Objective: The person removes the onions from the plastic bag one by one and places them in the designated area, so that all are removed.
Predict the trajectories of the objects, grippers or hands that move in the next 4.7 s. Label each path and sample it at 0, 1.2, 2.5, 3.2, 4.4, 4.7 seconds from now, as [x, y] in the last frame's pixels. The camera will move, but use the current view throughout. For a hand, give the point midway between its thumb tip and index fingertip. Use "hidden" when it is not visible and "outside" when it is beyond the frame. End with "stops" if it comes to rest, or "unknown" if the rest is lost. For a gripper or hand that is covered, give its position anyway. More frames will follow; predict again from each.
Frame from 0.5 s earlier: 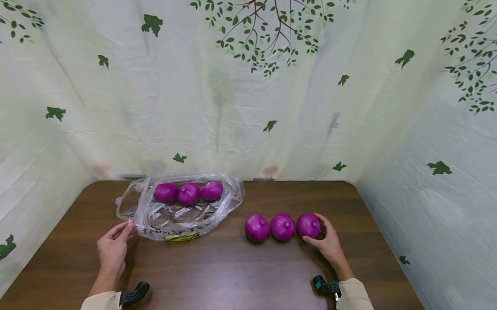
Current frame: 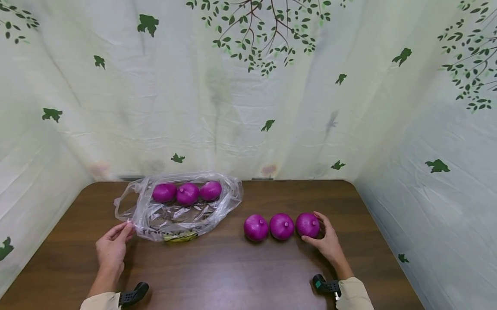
right hand: [301, 224] [283, 198] [220, 188] [203, 188] stops

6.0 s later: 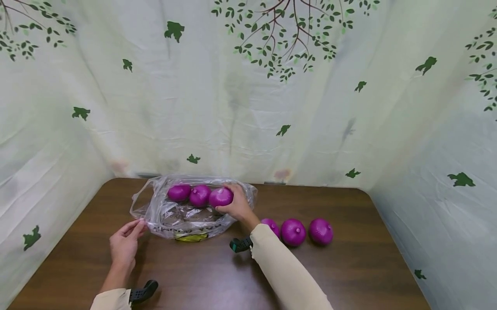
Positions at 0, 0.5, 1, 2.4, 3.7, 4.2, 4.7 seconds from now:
purple onion: [221, 197] [229, 194] [242, 203] [262, 253] [265, 263] stops
right hand: [213, 196] [222, 193] [234, 199] [255, 251] [260, 261] stops

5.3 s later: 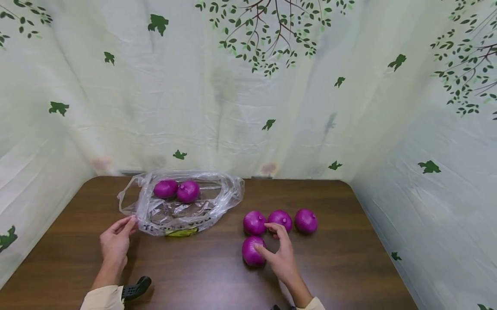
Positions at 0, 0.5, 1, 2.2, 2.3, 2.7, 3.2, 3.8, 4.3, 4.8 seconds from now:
purple onion: [188, 191] [188, 191] [188, 191] [187, 191] [186, 191] [185, 194] [185, 195] [183, 194] [190, 196] [204, 201]
right hand: [251, 235] [216, 209] [190, 192] [178, 190] [178, 190] [180, 193] [178, 194] [176, 193] [183, 194] [197, 200]

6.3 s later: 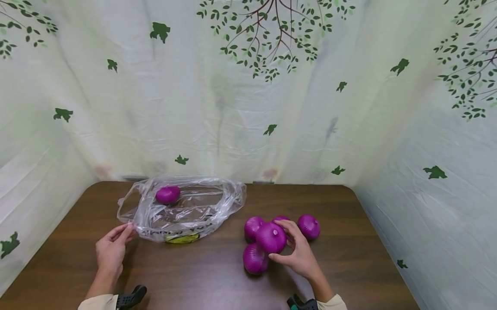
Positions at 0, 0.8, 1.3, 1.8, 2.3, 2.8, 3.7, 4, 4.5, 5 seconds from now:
purple onion: [271, 239] [283, 256] stops
right hand: [263, 237] [276, 256] [278, 258] [275, 257] [277, 256] [278, 256] [283, 229] [264, 220] [218, 203] [198, 195]

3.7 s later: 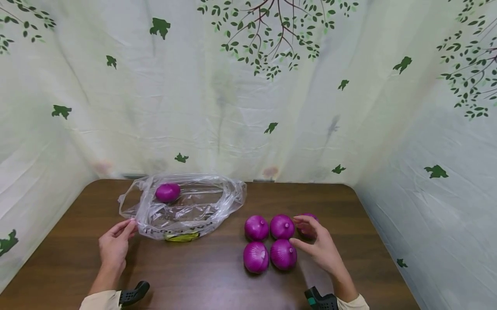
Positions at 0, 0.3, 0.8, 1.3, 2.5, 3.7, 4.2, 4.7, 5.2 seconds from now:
purple onion: [168, 192] [168, 192] [168, 192] [168, 192] [168, 192] [169, 193] [170, 195] [176, 200] [182, 206]
right hand: [283, 228] [264, 219] [219, 202] [198, 193] [170, 196] [163, 192] [163, 197] [169, 201] [174, 205]

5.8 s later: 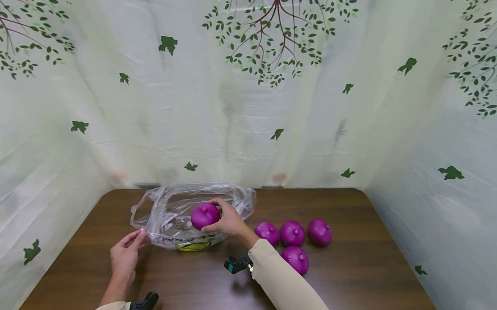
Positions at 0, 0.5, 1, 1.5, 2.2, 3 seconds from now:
purple onion: [205, 217] [228, 223] [257, 228] [290, 244] [324, 254] [326, 259]
right hand: [197, 216] [220, 221] [251, 228] [285, 242] [317, 252] [318, 258]

